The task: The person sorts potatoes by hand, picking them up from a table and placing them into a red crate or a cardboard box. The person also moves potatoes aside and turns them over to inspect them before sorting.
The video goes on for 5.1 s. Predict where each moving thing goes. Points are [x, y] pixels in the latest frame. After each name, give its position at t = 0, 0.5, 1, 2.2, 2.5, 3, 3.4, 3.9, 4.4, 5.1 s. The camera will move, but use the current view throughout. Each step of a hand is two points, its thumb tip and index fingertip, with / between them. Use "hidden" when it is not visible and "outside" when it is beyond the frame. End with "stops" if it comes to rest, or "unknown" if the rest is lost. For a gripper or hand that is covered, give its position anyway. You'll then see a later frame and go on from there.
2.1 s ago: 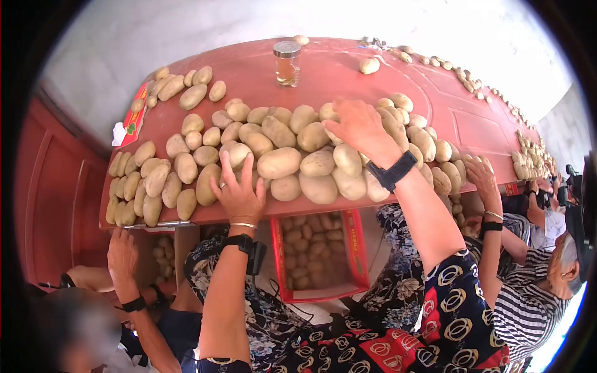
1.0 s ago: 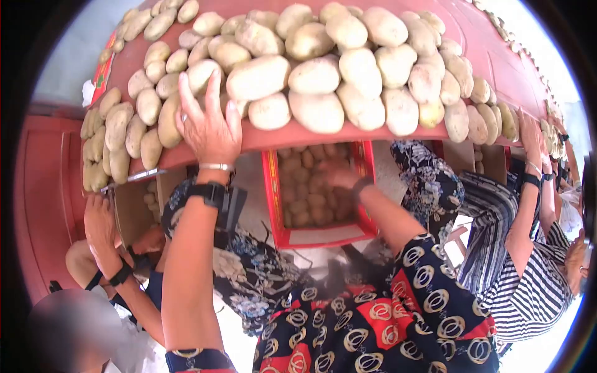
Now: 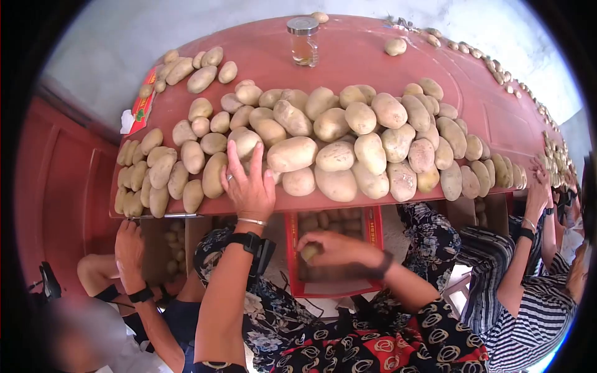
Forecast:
small tan oval potato: [311, 252] [295, 120] [302, 119] stops
pale oblong potato: hidden hidden hidden hidden hidden hidden hidden [350, 196] [328, 115] [335, 125]
left hand: [264, 172]/[256, 144] [265, 170]/[258, 144] [265, 167]/[259, 145] [322, 226]/[324, 220] [346, 210]/[347, 197] [385, 229]/[384, 219] [379, 241]/[380, 230] [358, 199]/[358, 174] [341, 110]/[328, 93] [305, 218]/[305, 209]
right hand: [310, 262]/[302, 250] [309, 138]/[294, 117] [407, 166]/[408, 172] [489, 151]/[443, 151] [506, 143]/[474, 135] [526, 157]/[513, 162] [494, 140]/[482, 125] [475, 122]/[466, 115] [472, 121]/[466, 116] [479, 107]/[467, 109]

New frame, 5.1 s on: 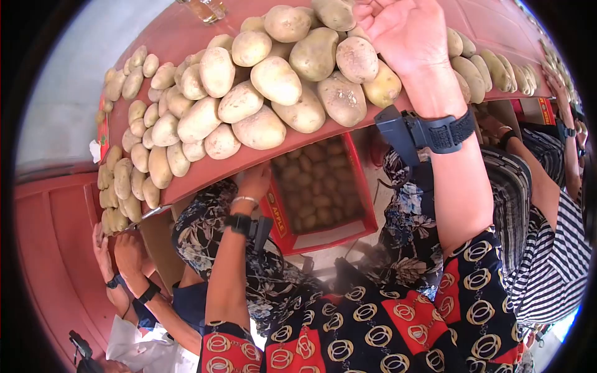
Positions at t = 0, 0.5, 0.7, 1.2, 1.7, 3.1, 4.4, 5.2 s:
yellowish oval potato: hidden hidden hidden [341, 215] [155, 180] [197, 149] [305, 173] hidden
left hand: [269, 169]/[268, 159] [291, 180]/[290, 163] [293, 178]/[290, 168] [347, 226]/[348, 207] [127, 175]/[143, 153] [148, 156]/[185, 118] [147, 172]/[152, 158] [174, 144]/[167, 143]
right hand: outside outside outside outside outside/[372, 5] [216, 124]/[228, 139] [269, 148]/[271, 164] [302, 89]/[304, 90]

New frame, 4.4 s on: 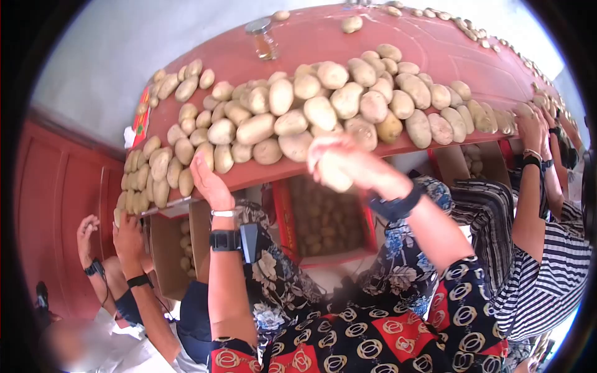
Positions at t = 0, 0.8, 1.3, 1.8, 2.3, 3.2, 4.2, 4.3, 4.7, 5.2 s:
pink speckled round potato: [373, 106] [373, 106] [373, 101] [380, 96] hidden hidden hidden hidden hidden hidden
large pinkish round potato: [332, 75] [332, 75] [332, 75] [332, 75] [332, 75] [331, 74] [407, 81] [414, 84] [331, 184] hidden
left hand: [197, 159]/[200, 151] [219, 148]/[212, 146] [220, 146]/[211, 144] [220, 147]/[212, 145] stops
right hand: [313, 152]/[312, 163] [340, 118]/[341, 119] [365, 109]/[369, 88] [376, 101]/[375, 79] [317, 178]/[313, 176] [324, 79]/[327, 61] [426, 62]/[407, 60] [434, 63]/[416, 60] [331, 205]/[321, 190] [371, 67]/[374, 66]

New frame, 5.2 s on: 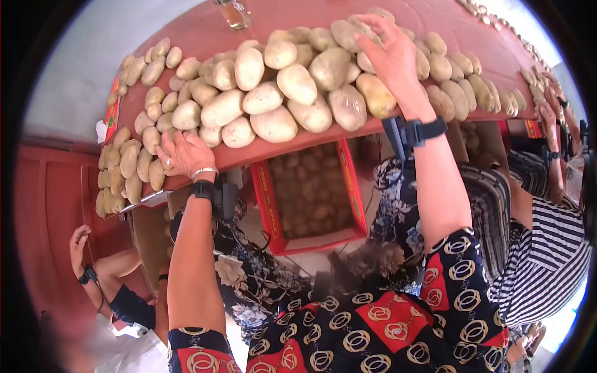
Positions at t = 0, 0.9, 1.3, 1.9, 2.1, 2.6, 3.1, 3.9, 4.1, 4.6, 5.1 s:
long greyish potato: [348, 35] [409, 36] [359, 133] hidden hidden hidden hidden hidden hidden hidden hidden
small pinkish tan potato: [367, 61] [367, 61] [367, 61] [370, 57] [365, 54] [369, 49] [332, 129] hidden hidden hidden hidden
round yellowish potato: [281, 53] [281, 53] [281, 53] [281, 53] [281, 53] [281, 53] [281, 53] [281, 53] [281, 53] [275, 54] [323, 67]
left hand: [187, 133]/[183, 131] [188, 133]/[179, 130] [191, 133]/[179, 129] [193, 132]/[181, 128] [193, 127]/[180, 124] [206, 124]/[177, 124] stops
right hand: [355, 30]/[359, 30] [425, 18]/[406, 16] [340, 100]/[329, 104] [371, 50]/[371, 39] [364, 61]/[367, 42] [362, 54]/[371, 33] [326, 141]/[314, 130] [332, 70]/[330, 61] [296, 70]/[295, 33] [273, 66]/[273, 38] [320, 57]/[296, 45]

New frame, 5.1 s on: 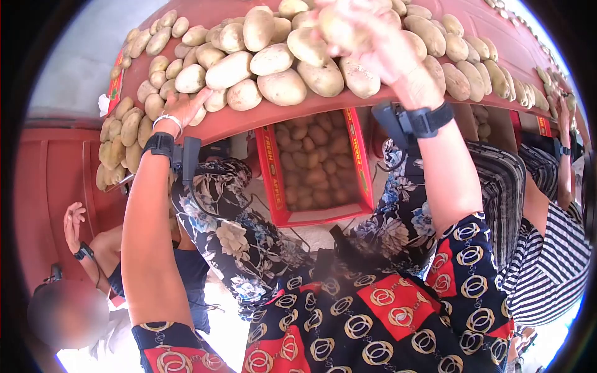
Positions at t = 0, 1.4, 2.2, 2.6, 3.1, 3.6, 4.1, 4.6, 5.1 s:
smooth cream oblong potato: [308, 47] [304, 43] [317, 155] hidden hidden hidden hidden hidden hidden
large greenish blemished potato: [351, 30] [351, 30] [351, 30] [351, 30] [338, 35] [381, 18] [315, 127] hidden hidden
right hand: [338, 15]/[313, 3] [303, 55]/[295, 28] [318, 173]/[310, 160] [332, 40]/[336, 22] [325, 47]/[328, 16] [404, 2]/outside [311, 156]/[292, 137] [288, 70]/[296, 82] [253, 45]/[252, 9]

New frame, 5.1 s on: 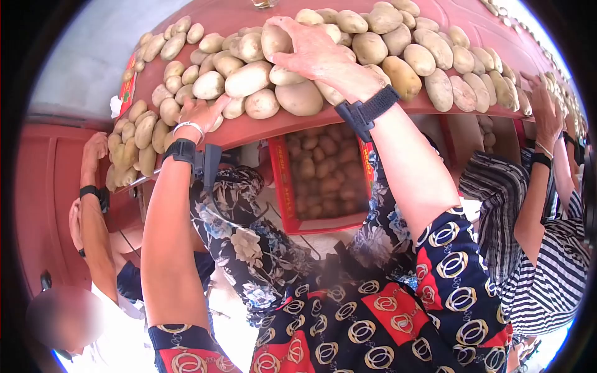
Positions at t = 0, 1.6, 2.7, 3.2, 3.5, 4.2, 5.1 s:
plump beige potato: [384, 20] [384, 20] outside [334, 122] hidden hidden hidden
right hand: [273, 56]/[273, 20] [367, 47]/[364, 37] outside [322, 138]/[315, 119] [406, 30]/[413, 25] [421, 26]/[421, 23] [396, 46]/[412, 27]

